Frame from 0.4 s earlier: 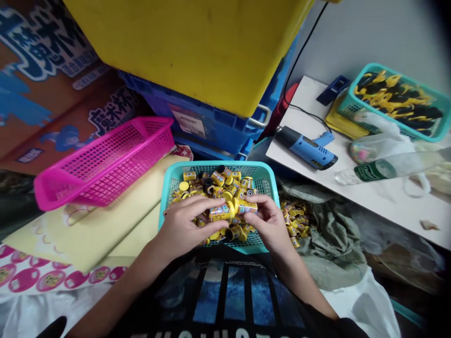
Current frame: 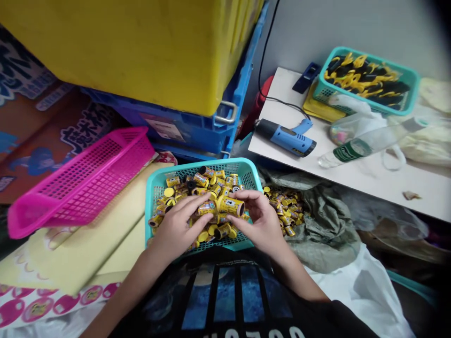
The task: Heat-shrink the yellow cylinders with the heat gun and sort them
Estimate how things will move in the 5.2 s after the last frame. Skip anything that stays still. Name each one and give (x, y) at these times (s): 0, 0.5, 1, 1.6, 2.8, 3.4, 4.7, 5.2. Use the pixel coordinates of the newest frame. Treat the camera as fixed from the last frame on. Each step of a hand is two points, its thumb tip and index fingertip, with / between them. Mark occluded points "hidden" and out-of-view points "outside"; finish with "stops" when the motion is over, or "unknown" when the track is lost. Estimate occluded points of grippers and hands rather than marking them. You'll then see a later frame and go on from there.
small yellow labeled cylinder: (231, 207) (229, 212) (236, 214) hidden hidden hidden hidden hidden
small yellow labeled cylinder: hidden hidden hidden hidden (167, 202) (183, 192) hidden hidden
small yellow labeled cylinder: hidden hidden hidden hidden (197, 193) (212, 200) hidden hidden
left hand: (208, 213)/(210, 196) (216, 219)/(220, 218) (210, 220)/(218, 218) (179, 189)/(171, 190) (168, 204)/(174, 195) (178, 202)/(176, 187) (165, 209)/(166, 196) (130, 210)/(131, 206)
right hand: (227, 218)/(234, 199) (232, 226)/(235, 200) (247, 223)/(251, 201) (179, 185)/(179, 182) (202, 199)/(201, 181) (207, 211)/(207, 181) (307, 148)/(301, 140) unknown

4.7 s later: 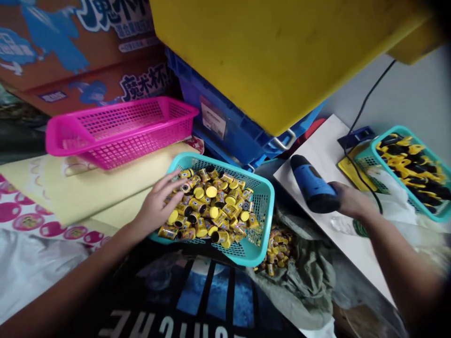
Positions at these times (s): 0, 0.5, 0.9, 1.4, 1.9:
blue and black heat gun: (313, 184) (309, 181) (302, 177) (283, 164) hidden
left hand: (181, 192)/(186, 180) (147, 174)/(148, 171) (136, 174)/(141, 172) stops

